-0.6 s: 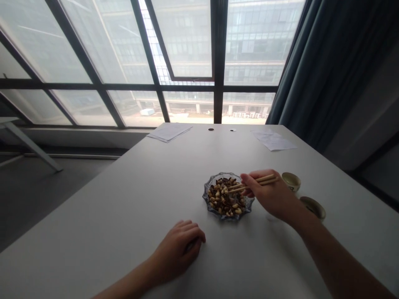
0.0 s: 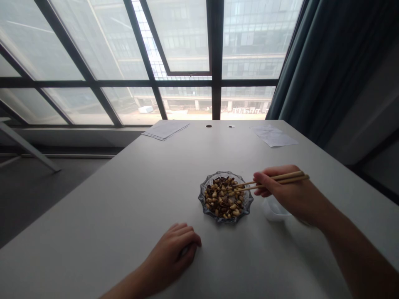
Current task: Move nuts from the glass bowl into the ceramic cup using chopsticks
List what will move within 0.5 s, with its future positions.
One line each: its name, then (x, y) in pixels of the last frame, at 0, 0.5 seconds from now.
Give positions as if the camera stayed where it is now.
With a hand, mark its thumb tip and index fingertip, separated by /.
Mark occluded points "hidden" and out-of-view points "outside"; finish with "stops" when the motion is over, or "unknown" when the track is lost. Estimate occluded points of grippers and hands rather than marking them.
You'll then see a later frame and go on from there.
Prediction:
pair of wooden chopsticks: (271, 182) (264, 189)
right hand: (249, 179)/(251, 188) (243, 186)/(246, 200)

